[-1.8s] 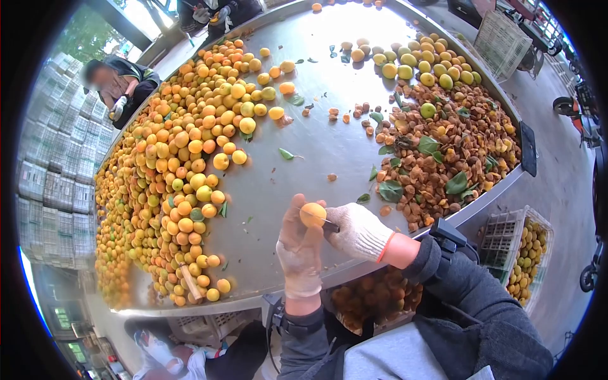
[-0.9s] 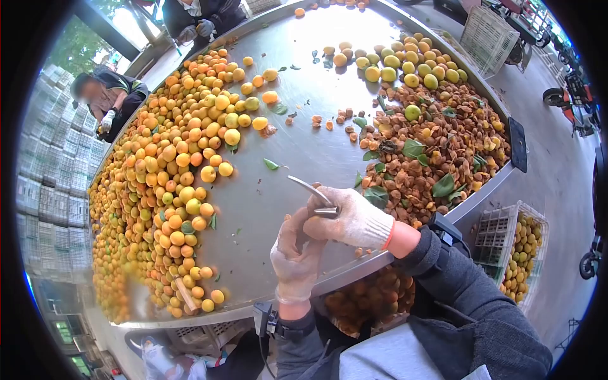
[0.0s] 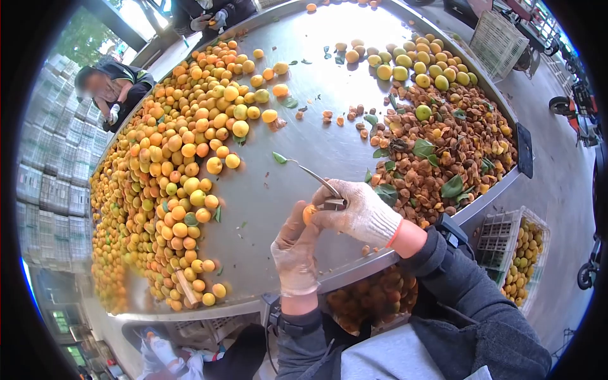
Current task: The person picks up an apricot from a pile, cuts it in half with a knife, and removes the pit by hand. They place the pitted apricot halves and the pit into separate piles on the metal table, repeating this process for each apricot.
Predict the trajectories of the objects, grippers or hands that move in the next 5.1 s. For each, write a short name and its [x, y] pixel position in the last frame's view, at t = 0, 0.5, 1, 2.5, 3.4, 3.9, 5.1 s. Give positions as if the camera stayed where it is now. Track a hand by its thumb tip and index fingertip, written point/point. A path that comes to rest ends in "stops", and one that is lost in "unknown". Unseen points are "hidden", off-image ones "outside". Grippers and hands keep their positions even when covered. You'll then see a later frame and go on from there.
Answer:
curved knife with red handle: [333, 191] [330, 192] [351, 173] [358, 149] [331, 212] [321, 231] [333, 192]
orange apricot: [310, 215] [308, 216] [263, 230] [375, 293] hidden hidden hidden
orange apricot: [211, 201] [211, 201] [211, 201] [211, 201] [258, 208] [288, 221] [312, 221]
left hand: [312, 222]/[302, 206] [311, 222]/[303, 207] [263, 228]/[253, 210] [370, 292]/[362, 270] [254, 210]/[256, 198] [268, 221]/[291, 208] [326, 227]/[309, 199]
right hand: [317, 215]/[320, 206] [314, 214]/[313, 209] [333, 192]/[331, 183] [337, 170]/[335, 167] [322, 221]/[314, 214] [322, 241]/[313, 239] [319, 219]/[314, 207]

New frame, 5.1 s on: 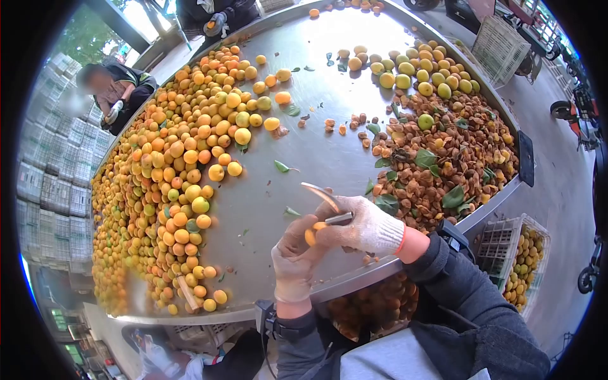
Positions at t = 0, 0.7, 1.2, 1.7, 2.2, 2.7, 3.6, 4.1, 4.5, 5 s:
curved knife with red handle: [334, 205] [408, 176] [385, 166] [355, 190] [384, 167] [393, 156] [332, 212] [328, 236] stops
orange apricot: [313, 234] [335, 230] [350, 234] [308, 221] [327, 231] [346, 265] hidden hidden hidden hidden
yellow-orange apricot: [203, 221] [203, 221] [203, 221] [203, 221] [203, 221] [203, 221] [253, 219] [297, 228] [306, 232] [313, 233]
left hand: [327, 238]/[311, 211] [318, 227]/[328, 213] [324, 227]/[339, 215] [304, 225]/[302, 211] [322, 228]/[317, 217] [347, 267]/[330, 250] [247, 221]/[249, 205] [291, 236]/[293, 212] [314, 238]/[298, 215] [325, 242]/[305, 217]
right hand: [321, 232]/[316, 220] [366, 173]/[362, 161] [359, 166]/[356, 156] [335, 193]/[325, 184] [357, 176]/[356, 178] [367, 165]/[365, 170] [325, 222]/[316, 215] [326, 243]/[315, 238] [330, 244]/[321, 241] [327, 260]/[319, 263]

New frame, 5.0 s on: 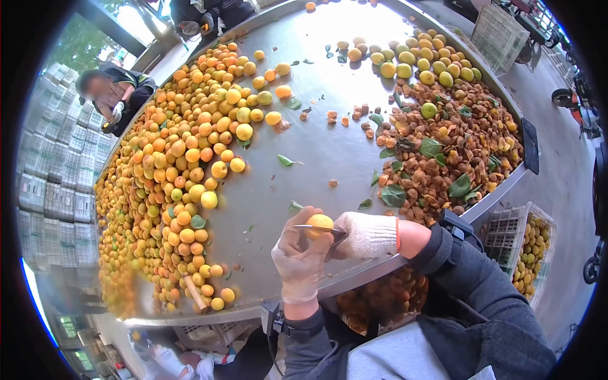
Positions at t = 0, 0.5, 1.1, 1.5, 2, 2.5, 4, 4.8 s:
curved knife with red handle: [333, 232] [341, 208] [346, 210] [412, 162] [397, 170] [402, 167] [370, 166] [370, 160]
yellow-orange apricot: [319, 226] [327, 215] [290, 223] [331, 223] [356, 229] [343, 233] [333, 231] hidden
left hand: [332, 235]/[311, 210] [331, 225]/[314, 198] [284, 225]/[283, 207] [323, 222]/[323, 208] [343, 223]/[345, 211] [320, 220]/[334, 212] [340, 236]/[326, 225] [218, 218]/[202, 211]
right hand: [335, 254]/[326, 257] [330, 217]/[329, 196] [338, 225]/[332, 215] [372, 164]/[366, 148] [361, 185]/[351, 177] [363, 173]/[361, 158] [349, 176]/[345, 176] [346, 171]/[341, 171]

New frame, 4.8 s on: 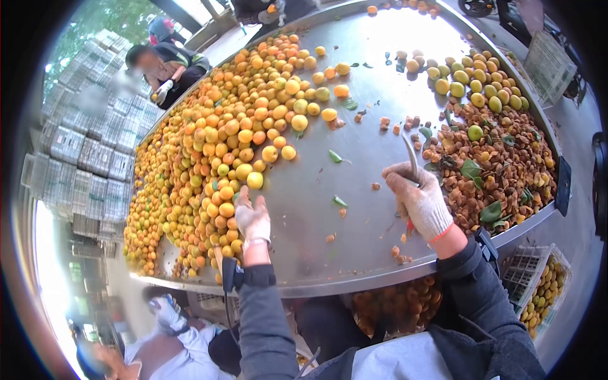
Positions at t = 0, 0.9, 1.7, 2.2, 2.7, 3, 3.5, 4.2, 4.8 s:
curved knife with red handle: [415, 171] [383, 214] [369, 236] [367, 235] [371, 234] stops
yellow-green apricot: [255, 180] [327, 209] [354, 224] [351, 223] [352, 220] [354, 217] stops
left hand: [262, 199]/[247, 190] [318, 222]/[310, 198] [365, 234]/[328, 198] [376, 231]/[342, 205] [368, 228]/[343, 205] [359, 225]/[353, 200] [374, 229]/[349, 203] [371, 229]/[348, 199] [378, 227]/[351, 197]
right hand: [392, 177]/[387, 176] [372, 225]/[364, 216] [370, 239]/[362, 235] [367, 239]/[360, 231] [366, 237]/[361, 233] [366, 232]/[357, 223] [367, 240]/[358, 234] [366, 238]/[360, 229] [369, 238]/[365, 233]

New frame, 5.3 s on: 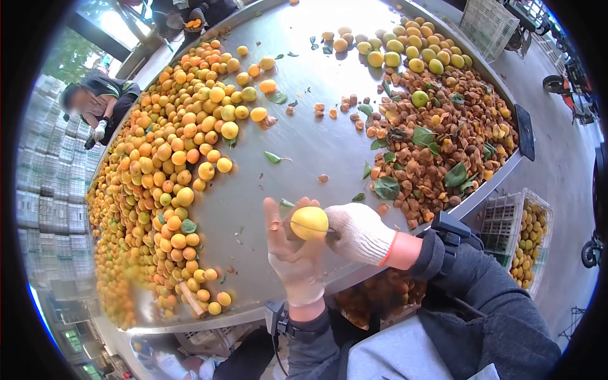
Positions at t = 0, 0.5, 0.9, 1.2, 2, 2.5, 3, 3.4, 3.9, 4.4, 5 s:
curved knife with red handle: [332, 231] [331, 241] [331, 235] [331, 231] [326, 230] [329, 231] [328, 227] [330, 226] [324, 223] [332, 238] [346, 193]
yellow-green apricot: [310, 223] [302, 229] [305, 220] [304, 218] [300, 221] [303, 220] [303, 219] [304, 219] [305, 217] [305, 227] [288, 225]
left hand: [329, 231]/[288, 200] [326, 229]/[297, 207] [333, 227]/[300, 197] [327, 224]/[282, 199] [327, 223]/[292, 202] [324, 223]/[294, 200] [330, 225]/[298, 197] [323, 224]/[277, 198] [314, 219]/[269, 199] [331, 226]/[297, 205] [276, 237]/[274, 202]
right hand: [328, 237]/[322, 228] [331, 250]/[326, 252] [327, 244]/[318, 242] [327, 227]/[316, 219] [329, 242]/[318, 238] [328, 230]/[321, 228] [325, 241]/[324, 239] [327, 238]/[324, 242] [329, 226]/[313, 209] [333, 244]/[320, 242] [335, 224]/[321, 223]

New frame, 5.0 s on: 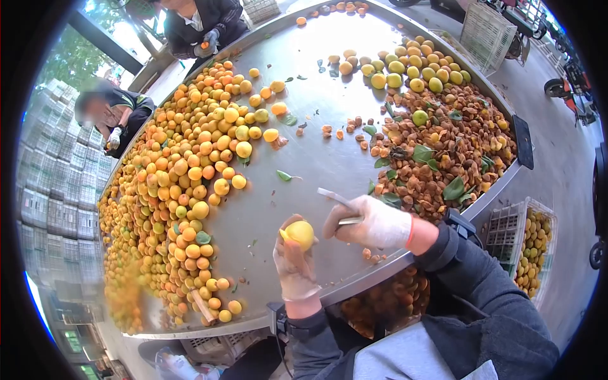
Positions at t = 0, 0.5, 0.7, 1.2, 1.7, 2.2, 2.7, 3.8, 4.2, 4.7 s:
curved knife with red handle: [350, 207] [334, 241] [332, 242] [329, 245] [343, 236] [351, 209] [350, 202] [391, 177] [374, 178] [313, 323]
yellow-green apricot: [298, 236] [302, 232] [300, 235] [301, 237] [291, 233] [328, 230] [287, 235] [353, 245] [353, 252] [346, 246]
left hand: [288, 245]/[286, 215] [292, 242]/[296, 215] [287, 243]/[293, 219] [307, 239]/[294, 222] [309, 237]/[291, 218] [340, 237]/[313, 220] [262, 240]/[278, 218] [338, 227]/[355, 227] [338, 229]/[353, 225] [330, 233]/[343, 224]
right hand: [340, 234]/[327, 233] [337, 247]/[325, 242] [337, 249]/[326, 245] [335, 244]/[319, 236] [350, 246]/[342, 251] [333, 235]/[325, 222] [329, 226]/[324, 218] [357, 192]/[345, 186] [347, 197]/[336, 191] [316, 297]/[297, 289]

